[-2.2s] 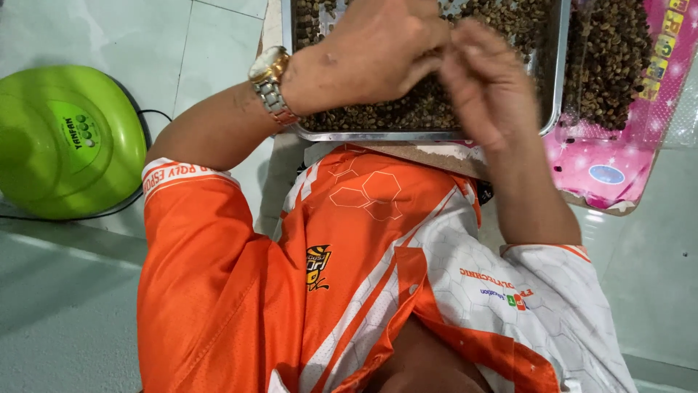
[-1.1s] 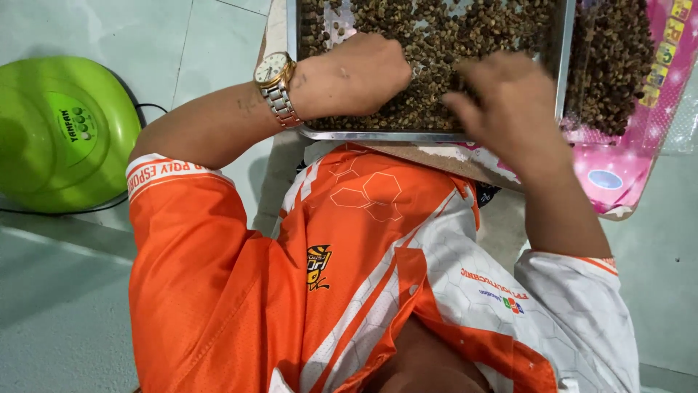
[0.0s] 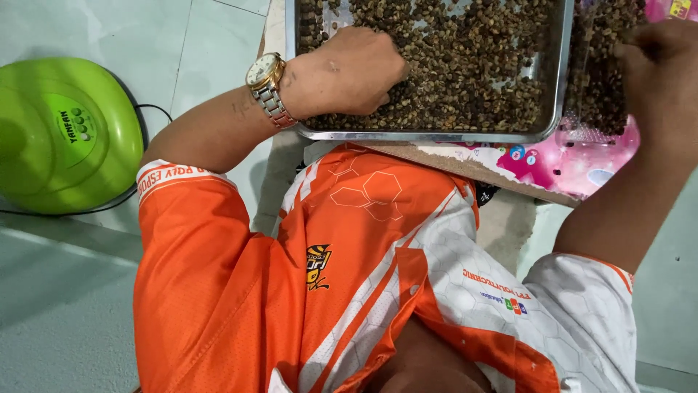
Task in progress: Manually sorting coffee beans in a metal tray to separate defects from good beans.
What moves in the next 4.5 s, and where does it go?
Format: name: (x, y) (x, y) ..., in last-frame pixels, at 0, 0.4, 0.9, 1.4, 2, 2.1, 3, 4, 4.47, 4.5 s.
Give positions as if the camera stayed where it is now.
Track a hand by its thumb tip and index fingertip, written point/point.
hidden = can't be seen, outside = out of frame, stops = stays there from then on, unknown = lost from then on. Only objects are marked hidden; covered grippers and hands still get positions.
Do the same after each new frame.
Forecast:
left hand: (373, 87)/(376, 76) (375, 87)/(382, 84) (396, 77)/(389, 69) (378, 88)/(385, 73) (389, 98)/(392, 81) (389, 88)/(390, 84) (426, 57)/(435, 57) (378, 85)/(388, 68) (382, 86)/(388, 85) (383, 83)/(390, 83)
right hand: (622, 50)/(631, 44) (564, 69)/(582, 30) (442, 94)/(450, 88) (536, 48)/(533, 34) (510, 76)/(524, 36) (461, 101)/(472, 62) (458, 33)/(442, 46) (619, 30)/outside (458, 98)/(464, 72) (456, 99)/(459, 77)

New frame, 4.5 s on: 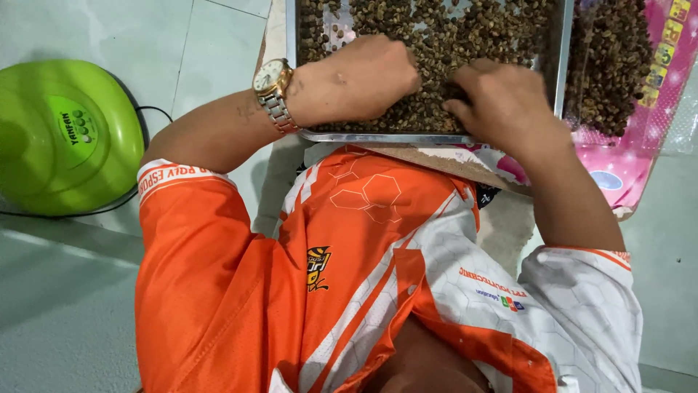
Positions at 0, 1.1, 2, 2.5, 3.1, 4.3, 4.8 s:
left hand: (384, 86)/(390, 85) (420, 64)/(418, 53) (393, 89)/(392, 72) (384, 89)/(383, 86) (409, 69)/(426, 64) (353, 62)/(361, 41) (346, 88)/(362, 66)
right hand: (456, 102)/(459, 80) (529, 15)/(515, 59) (507, 64)/(523, 37) (442, 89)/(444, 82) (440, 81)/(440, 73) (570, 35)/(575, 30) (457, 40)/(479, 11)

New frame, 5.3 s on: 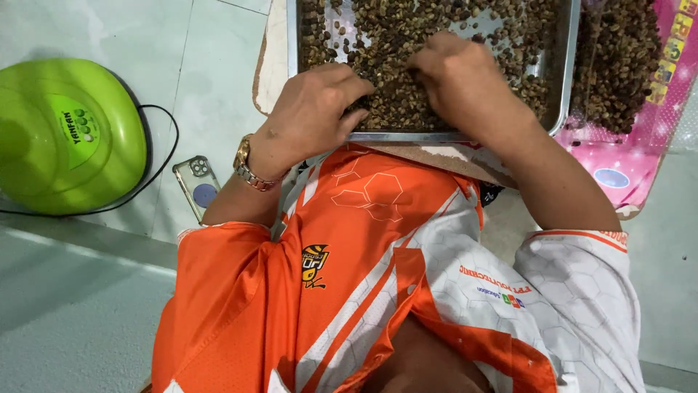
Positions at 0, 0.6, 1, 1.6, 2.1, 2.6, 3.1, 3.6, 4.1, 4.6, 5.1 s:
left hand: (356, 110)/(367, 91) (356, 105)/(368, 88) (363, 112)/(375, 93) (362, 115)/(374, 95) (363, 114)/(374, 94) (364, 118)/(376, 97) (358, 89)/(367, 88) (329, 99)/(330, 80) (381, 93)/(393, 86) (410, 84)/(409, 83) (349, 78)/(358, 56)
right hand: (426, 72)/(412, 63) (646, 40)/(647, 18) (477, 112)/(479, 70) (461, 85)/(453, 81) (587, 38)/(583, 18) (503, 95)/(511, 55) (434, 103)/(434, 100) (431, 98)/(431, 88) (410, 111)/(410, 78) (423, 96)/(417, 87) (635, 57)/(640, 60)

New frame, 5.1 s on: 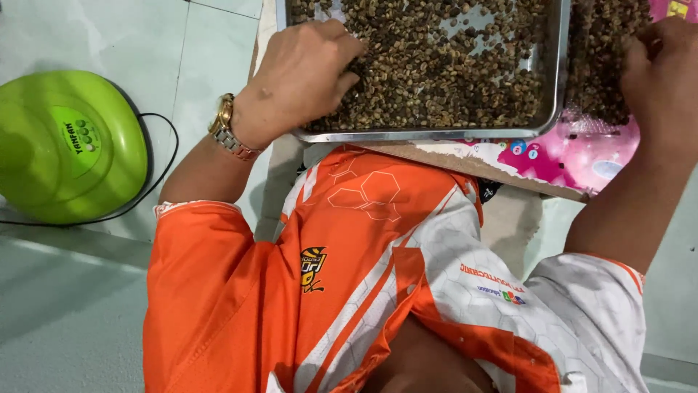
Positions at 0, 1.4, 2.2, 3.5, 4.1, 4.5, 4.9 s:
left hand: (343, 74)/(352, 51) (415, 54)/(430, 40) (347, 71)/(355, 48) (345, 93)/(357, 71) (344, 91)/(359, 65) (347, 101)/(353, 83) (353, 100)/(357, 83)
right hand: (638, 46)/(643, 48) (411, 52)/(403, 57) (654, 18)/(657, 6) (508, 68)/(506, 52) (606, 47)/(611, 37) (425, 108)/(439, 70) (429, 85)/(434, 79)

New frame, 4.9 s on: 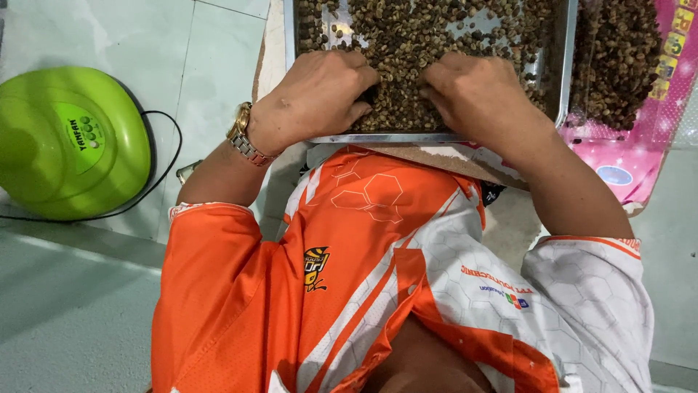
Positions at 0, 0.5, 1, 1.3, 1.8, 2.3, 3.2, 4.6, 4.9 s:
left hand: (357, 102)/(361, 86) (363, 95)/(368, 95) (396, 88)/(387, 76) (370, 98)/(367, 87) (423, 65)/(415, 68) (386, 81)/(393, 57) (367, 76)/(376, 46) (460, 54)/(462, 52) (420, 54)/(426, 40)
right hand: (433, 88)/(438, 82) (444, 92)/(440, 83) (406, 109)/(416, 80) (423, 94)/(422, 82) (466, 34)/(443, 53) (577, 25)/(589, 57) (499, 67)/(514, 27) (464, 26)/(448, 25) (499, 32)/(500, 9)

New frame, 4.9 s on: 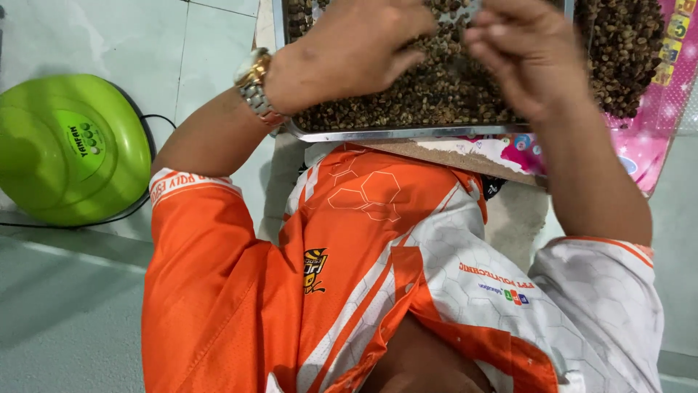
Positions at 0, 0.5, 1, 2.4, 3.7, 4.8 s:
left hand: (413, 52)/(418, 38) (367, 58)/(384, 37) (358, 99)/(375, 81) (350, 44)/(361, 24) (355, 43)/(360, 38) (423, 45)/(428, 40)
right hand: (493, 27)/(493, 4) (610, 41)/(605, 6) (448, 95)/(454, 59) (452, 84)/(461, 61) (410, 120)/(411, 99) (435, 92)/(441, 71)

